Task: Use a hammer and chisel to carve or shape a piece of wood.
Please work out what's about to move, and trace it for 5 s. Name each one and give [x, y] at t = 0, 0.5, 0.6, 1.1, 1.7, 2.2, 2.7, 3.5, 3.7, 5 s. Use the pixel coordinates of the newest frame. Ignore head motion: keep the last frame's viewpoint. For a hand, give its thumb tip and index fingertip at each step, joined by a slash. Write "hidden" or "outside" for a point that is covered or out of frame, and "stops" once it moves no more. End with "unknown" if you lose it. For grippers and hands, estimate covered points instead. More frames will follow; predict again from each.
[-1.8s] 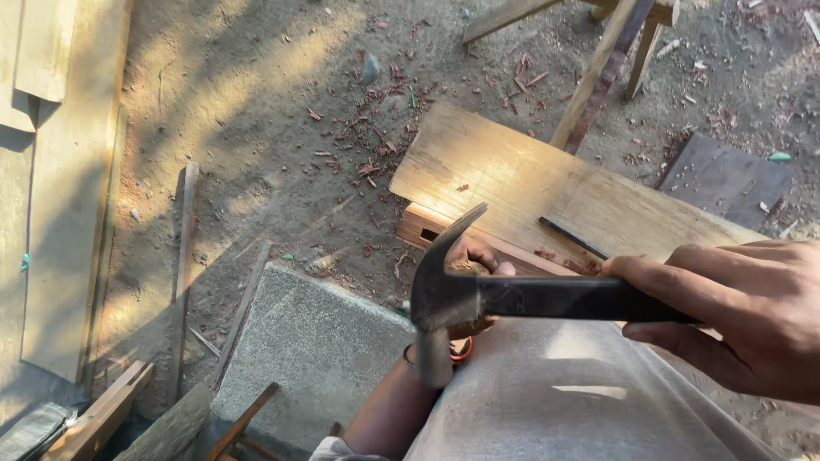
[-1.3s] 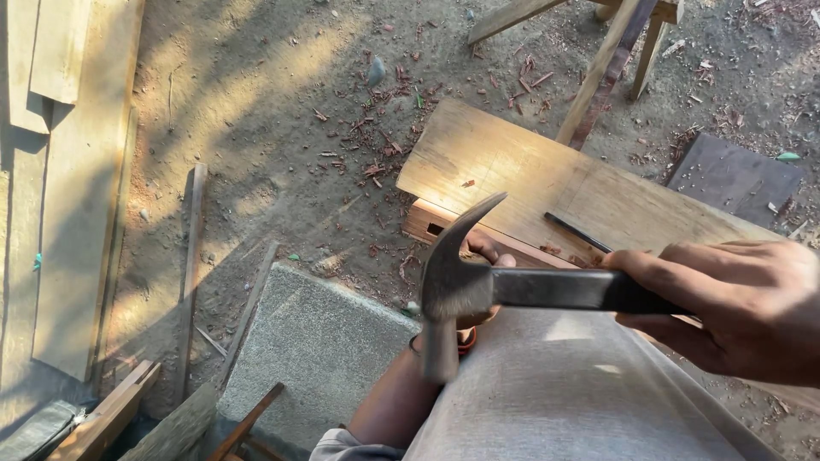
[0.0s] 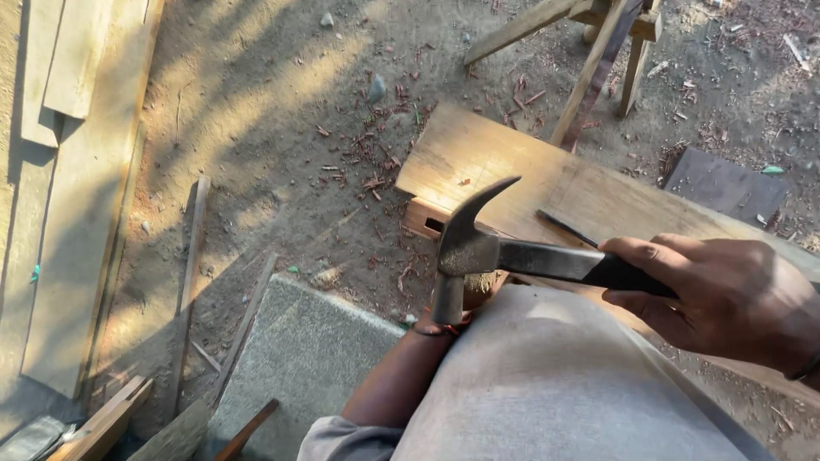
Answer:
claw hammer with black handle: [564, 264] [573, 161] [565, 163] [543, 169] [538, 163] [536, 161] [537, 164] [548, 269] [535, 324] [548, 291]
wide chisel with frayed wooden handle: [480, 279] [357, 277] [350, 297] [402, 368] [452, 293] [437, 290] [422, 298] [437, 329] [446, 309] [469, 292]
left hand: [509, 240]/[498, 214] [394, 271]/[369, 250] [388, 299]/[357, 259] [448, 324]/[396, 324] [502, 257]/[472, 255] [490, 253]/[459, 249] [475, 259]/[450, 252] [484, 279]/[458, 261] [497, 308]/[470, 282] [501, 326]/[487, 279]
right hand: [612, 304]/[606, 248] [598, 204]/[611, 173] [590, 201]/[601, 174] [569, 197]/[577, 167] [565, 194]/[579, 165] [561, 191]/[577, 164] [561, 193]/[579, 167] [622, 276]/[605, 219] [663, 345]/[570, 318] [688, 317]/[598, 292]

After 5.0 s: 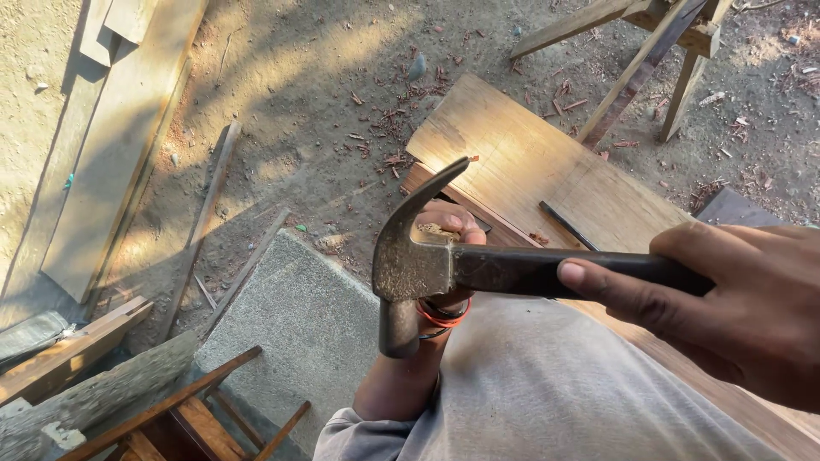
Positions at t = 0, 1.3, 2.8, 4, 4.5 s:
claw hammer with black handle: [525, 271] [539, 260] [545, 269] [531, 266] [533, 252]
wide chisel with frayed wooden handle: [437, 234] [449, 224] [464, 224] [462, 224] [460, 205]
left hand: [458, 269]/[459, 229] [459, 247]/[489, 220] [496, 217]/[479, 202] [491, 227]/[474, 215] [495, 225]/[481, 212]
right hand: [657, 323]/[572, 278] [659, 305]/[578, 269] [630, 305]/[585, 247] [629, 303]/[568, 251] [618, 304]/[560, 240]

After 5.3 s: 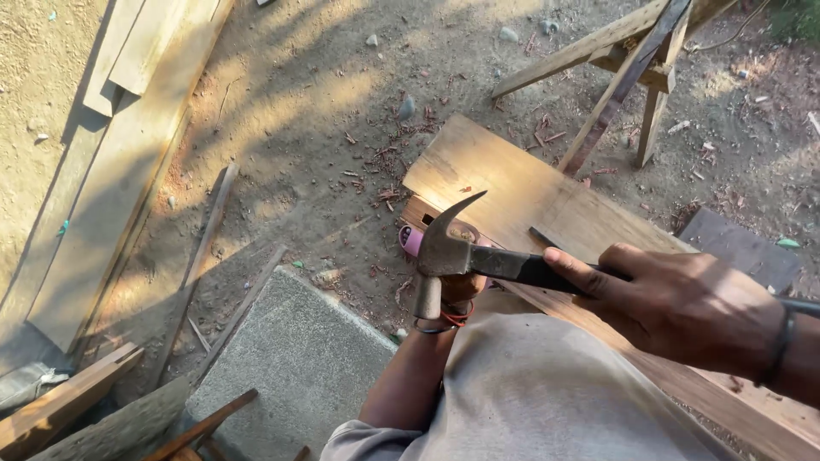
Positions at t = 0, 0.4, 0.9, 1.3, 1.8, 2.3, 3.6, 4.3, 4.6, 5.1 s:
claw hammer with black handle: [528, 269] [530, 269] [530, 270] [532, 273] [601, 218] [585, 237] [590, 201] [531, 277] [535, 316] [536, 302]
wide chisel with frayed wooden handle: [460, 236] [466, 233] [473, 239] [480, 274] [464, 255] [428, 253] [443, 272] [451, 254] [449, 276] [453, 270]
left hand: [483, 258]/[473, 248] [487, 257]/[478, 246] [492, 254]/[484, 243] [500, 253]/[491, 240] [484, 238]/[475, 234] [462, 226]/[447, 227] [469, 241]/[457, 233] [467, 251]/[465, 243] [483, 255]/[469, 200] [488, 258]/[477, 232]
right hand: [604, 301]/[549, 252] [593, 307]/[545, 252] [592, 311]/[548, 256] [599, 317]/[553, 261] [622, 285]/[638, 250] [600, 276]/[580, 256] [614, 261]/[630, 237] [591, 288]/[605, 269] [587, 293]/[597, 276] [586, 291]/[600, 280]

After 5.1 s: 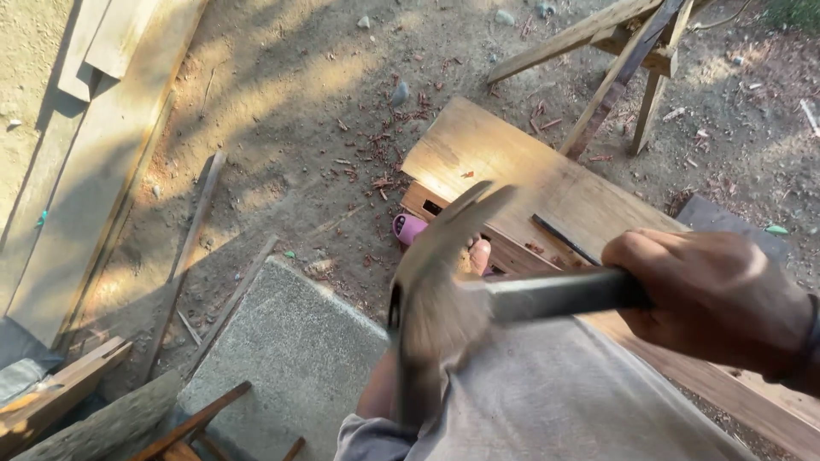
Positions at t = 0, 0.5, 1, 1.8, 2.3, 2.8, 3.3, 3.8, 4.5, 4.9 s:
claw hammer with black handle: [551, 296] [537, 272] [538, 257] [554, 255] [540, 261] [600, 210] [593, 212] [598, 189] [606, 213] [611, 211]
wide chisel with frayed wooden handle: [463, 262] [450, 245] hidden hidden hidden [443, 260] [460, 262] [406, 220] [464, 263] [419, 218]
left hand: [499, 250]/[488, 222] [482, 244]/[470, 212] [439, 227]/[459, 211] [469, 228]/[464, 217] [475, 230]/[462, 222] [484, 252]/[468, 238] [495, 234]/[484, 241] [434, 223]/[442, 218] [507, 248]/[489, 244] [459, 217]/[449, 207]
right hand: [605, 283]/[620, 272] [602, 277]/[604, 262] [597, 272]/[612, 256] [602, 277]/[611, 247] [594, 264]/[606, 244] [629, 253]/[650, 251] [610, 256]/[628, 251] [604, 245]/[630, 236] [618, 258]/[636, 238] [620, 261]/[646, 243]

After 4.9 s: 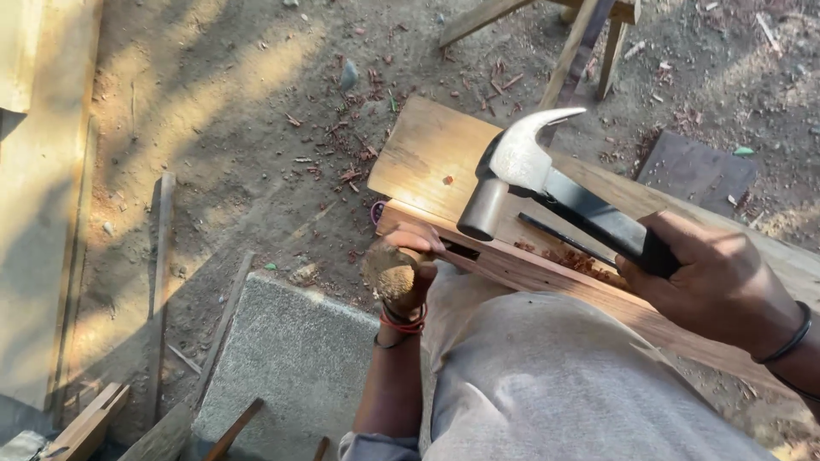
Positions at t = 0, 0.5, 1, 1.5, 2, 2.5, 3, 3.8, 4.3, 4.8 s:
claw hammer with black handle: [597, 218] [590, 227] [579, 232] [523, 274] [519, 286] [522, 301] [521, 305] [722, 219] [737, 289] [745, 322]
wide chisel with frayed wooden handle: [391, 269] [330, 275] [432, 287] [428, 280] [434, 256] [438, 256] [434, 251] [542, 329] [575, 220] [585, 224]
left hand: [435, 261]/[422, 248] [382, 253]/[375, 250] [454, 260]/[446, 256] [469, 258]/[454, 235] [465, 269]/[452, 258] [464, 259]/[460, 241] [468, 254]/[462, 208] [566, 326]/[539, 289] [629, 277]/[625, 228] [655, 282]/[646, 233]
right hand: [615, 273]/[639, 249] [612, 280]/[625, 239] [608, 283]/[621, 249] [567, 321]/[592, 274] [575, 325]/[610, 296] [580, 337]/[604, 307] [565, 351]/[585, 303] [714, 277]/[741, 273] [742, 332]/[765, 336] [738, 354]/[764, 360]

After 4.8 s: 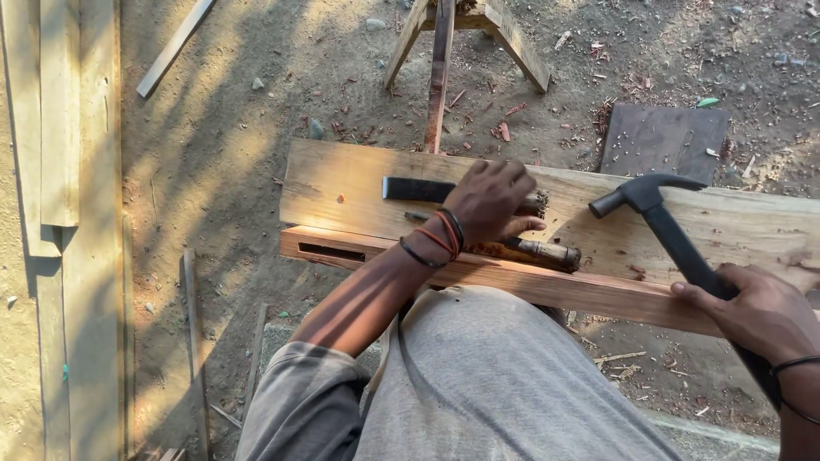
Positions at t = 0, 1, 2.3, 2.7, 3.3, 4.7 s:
claw hammer with black handle: [684, 256] [704, 241] hidden hidden hidden [401, 310]
narrow chisel with wooden handle: [502, 242] [536, 234] [205, 343] [242, 341] [283, 331] [289, 302]
left hand: [541, 232]/[522, 189] [533, 245]/[548, 214] [274, 305]/[272, 302] [308, 298]/[294, 301] [324, 300]/[328, 286] [329, 300]/[315, 282]
right hand: [681, 290]/[718, 291] [687, 273]/[719, 287] unknown

